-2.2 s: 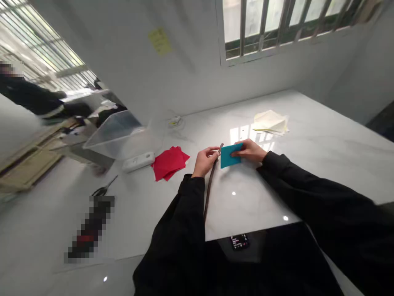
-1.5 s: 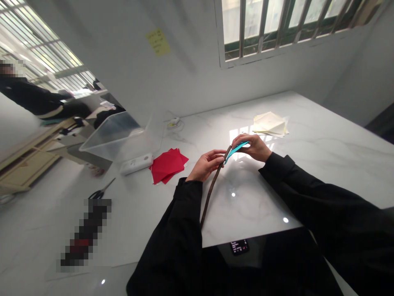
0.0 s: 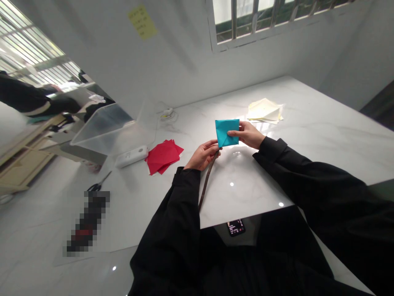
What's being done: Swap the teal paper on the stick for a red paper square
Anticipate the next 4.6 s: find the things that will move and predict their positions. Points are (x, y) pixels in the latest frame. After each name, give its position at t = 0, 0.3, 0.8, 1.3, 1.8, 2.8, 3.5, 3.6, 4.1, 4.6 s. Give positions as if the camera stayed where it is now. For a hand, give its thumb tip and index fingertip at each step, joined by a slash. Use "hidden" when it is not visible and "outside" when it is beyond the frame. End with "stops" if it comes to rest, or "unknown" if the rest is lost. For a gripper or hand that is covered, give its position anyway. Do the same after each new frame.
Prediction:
teal paper square: (227, 132) (230, 129) (211, 118) (215, 121) (214, 121) (215, 121) (217, 122) stops
brown wooden stick: (207, 177) (208, 173) (210, 165) (212, 166) (212, 165) (213, 166) stops
small metal pin: hidden hidden (212, 118) (216, 122) (214, 121) (216, 120) (219, 122) stops
left hand: (220, 147)/(221, 142) (220, 149)/(221, 145) (211, 139)/(210, 137) (213, 142)/(212, 138) (213, 141)/(211, 137) (214, 142)/(212, 138) stops
right hand: (228, 134)/(227, 129) (230, 130)/(231, 124) (229, 129)/(232, 123) (233, 133)/(230, 121) (230, 137)/(227, 140) (230, 140)/(223, 137) (226, 143)/(222, 144) (227, 143)/(222, 144) (224, 146)/(218, 143) (239, 132)/(234, 130)

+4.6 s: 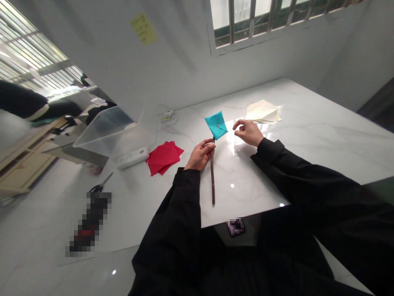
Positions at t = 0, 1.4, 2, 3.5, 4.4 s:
right hand: (238, 133)/(233, 131) (237, 137)/(232, 127) (237, 137)/(231, 132) (228, 148)/(226, 151) (228, 148)/(224, 149)

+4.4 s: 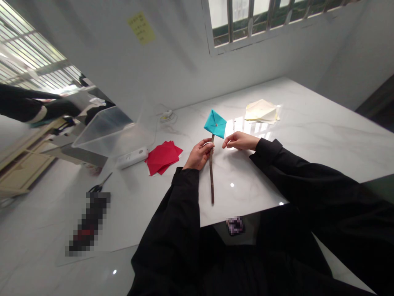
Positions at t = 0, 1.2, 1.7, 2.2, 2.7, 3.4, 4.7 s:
teal paper square: (215, 124) (200, 122) (195, 132) (196, 134) (205, 137) (207, 137) (209, 137)
brown wooden stick: (211, 168) (222, 159) (223, 166) (222, 169) (229, 174) (224, 180) (223, 175)
small metal pin: (215, 123) (200, 122) (195, 131) (195, 134) (205, 137) (207, 137) (210, 138)
left hand: (214, 144)/(212, 140) (207, 139)/(207, 137) (193, 135)/(193, 132) (194, 135)/(194, 133) (202, 134)/(204, 132) (203, 134)/(206, 133) (209, 138)/(208, 136)
right hand: (227, 148)/(223, 149) (215, 158)/(218, 164) (218, 166)/(221, 173) (214, 160)/(212, 164) (214, 139)/(214, 141) (215, 142)/(217, 142) (217, 140)/(220, 142)

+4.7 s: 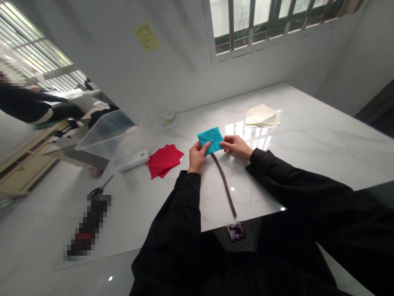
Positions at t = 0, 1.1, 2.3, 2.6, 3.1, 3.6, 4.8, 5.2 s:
small metal pin: (211, 141) (216, 145) (222, 140) (238, 126) hidden hidden hidden hidden
left hand: (211, 142)/(209, 140) (217, 145)/(215, 141) (215, 145)/(213, 142) (210, 144)/(207, 144) (209, 144)/(207, 145) (204, 142)/(204, 142) (213, 143)/(203, 133) (214, 144)/(208, 139)
right hand: (218, 144)/(222, 146) (217, 145)/(218, 145) (224, 141)/(223, 142) (239, 126)/(238, 127) (245, 153)/(243, 152) (237, 128)/(234, 128) (220, 140)/(217, 131) (221, 135)/(220, 138)

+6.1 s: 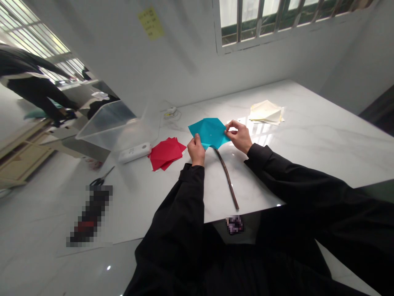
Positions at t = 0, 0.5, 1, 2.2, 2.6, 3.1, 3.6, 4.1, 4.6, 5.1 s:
teal paper square: (210, 133) (213, 133) (213, 131) (217, 130) (217, 131) (222, 136) (223, 133) (222, 134) (234, 118) (268, 111)
right hand: (227, 132)/(226, 130) (228, 131)/(224, 125) (226, 130)/(222, 124) (229, 124)/(230, 119) (230, 123)/(229, 117) (227, 129)/(225, 129) unknown

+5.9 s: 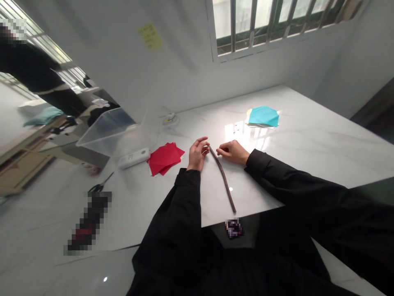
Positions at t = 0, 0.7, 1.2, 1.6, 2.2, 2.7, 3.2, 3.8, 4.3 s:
red paper square: (164, 158) (165, 154) (163, 141) (209, 131) (215, 143) (216, 141) (214, 144) stops
left hand: (207, 142)/(208, 139) (173, 160)/(167, 152) (158, 143)/(155, 139) (195, 134)/(191, 134) (210, 142)/(205, 142) (207, 140)/(205, 140) (214, 144)/(210, 139) stops
right hand: (218, 149)/(219, 156) (220, 144)/(220, 150) (220, 141)/(220, 148) (222, 138)/(219, 134) (223, 138)/(222, 147) (233, 127)/(225, 141) (224, 140)/(225, 145) (221, 143)/(225, 148) (220, 145)/(226, 149)

